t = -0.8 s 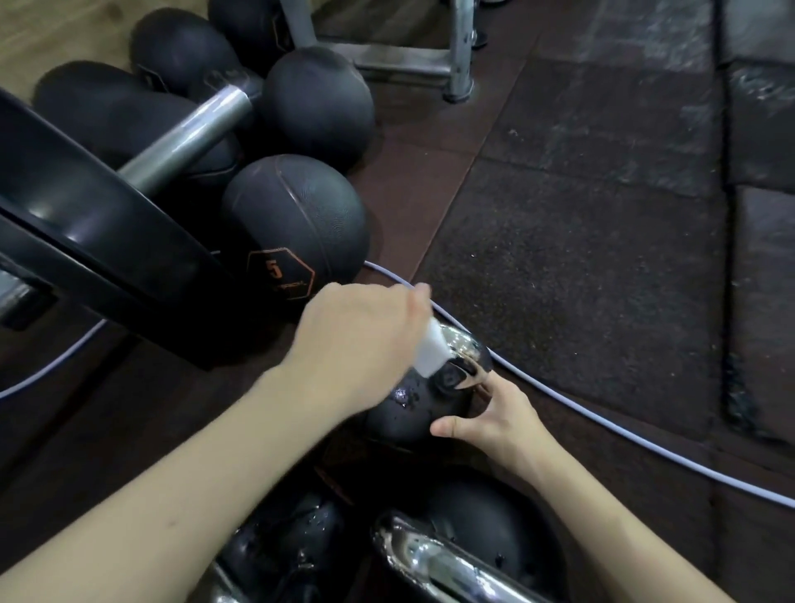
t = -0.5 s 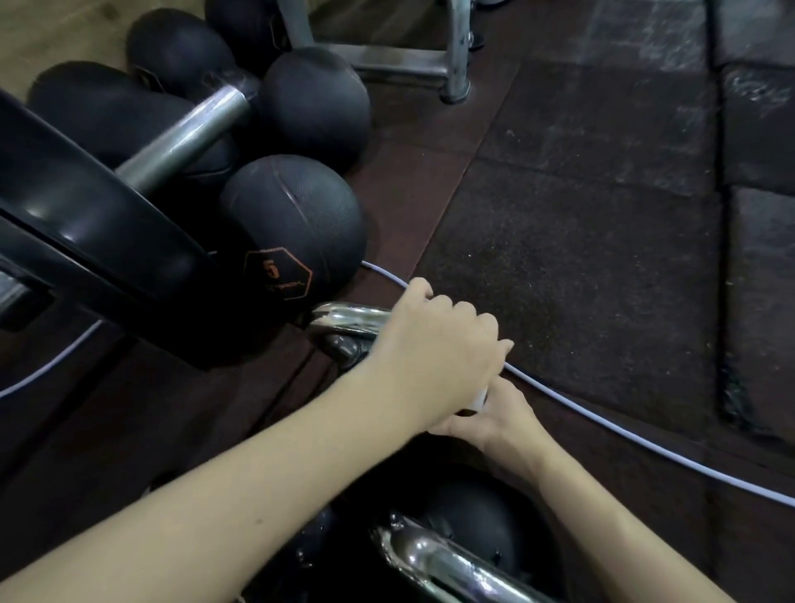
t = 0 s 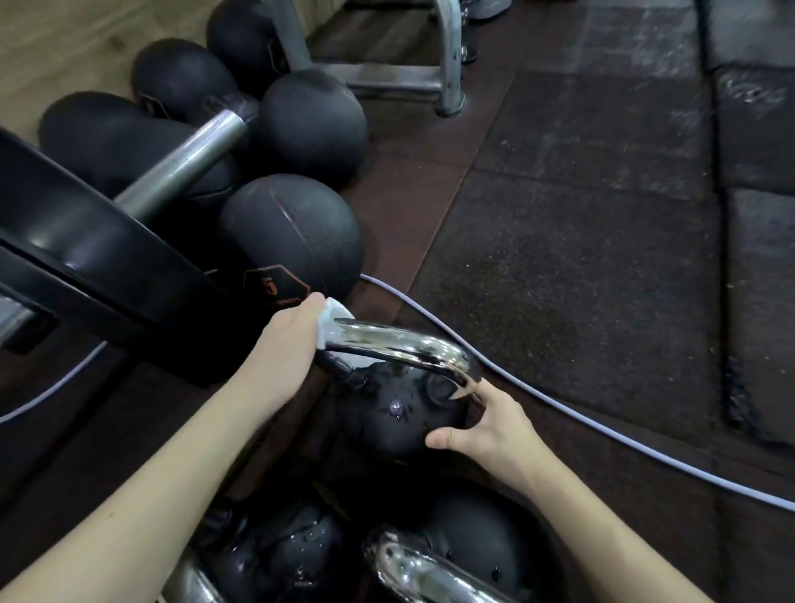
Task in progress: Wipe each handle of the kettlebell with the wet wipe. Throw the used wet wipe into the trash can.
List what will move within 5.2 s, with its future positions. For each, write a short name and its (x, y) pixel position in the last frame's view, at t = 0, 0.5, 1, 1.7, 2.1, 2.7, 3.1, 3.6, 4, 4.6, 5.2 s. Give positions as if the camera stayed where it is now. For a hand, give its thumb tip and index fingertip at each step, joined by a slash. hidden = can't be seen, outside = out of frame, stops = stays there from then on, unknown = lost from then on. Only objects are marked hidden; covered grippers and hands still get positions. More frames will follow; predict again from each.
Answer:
white wet wipe: (465, 400) (456, 387) (395, 361) (300, 318) (206, 306) hidden hidden hidden hidden hidden hidden
right hand: (426, 446)/(446, 384) (428, 445)/(445, 379) (426, 448)/(445, 373) (424, 446)/(438, 402) (496, 404)/(504, 343) unknown

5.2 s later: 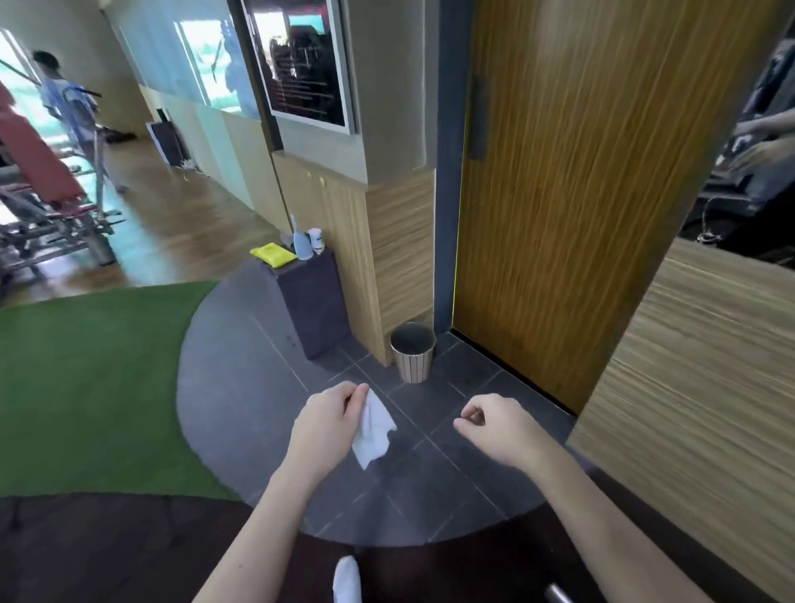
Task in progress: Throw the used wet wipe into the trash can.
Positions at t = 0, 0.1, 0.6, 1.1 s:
white wet wipe: (373, 429) (364, 375) (374, 272) (401, 252)
left hand: (361, 386)/(351, 421) (355, 339)/(345, 366) (374, 255)/(365, 261) (401, 245)/(399, 249)
right hand: (456, 419)/(460, 420) (435, 375)/(442, 379) (422, 274)/(425, 280) (431, 240)/(434, 246)

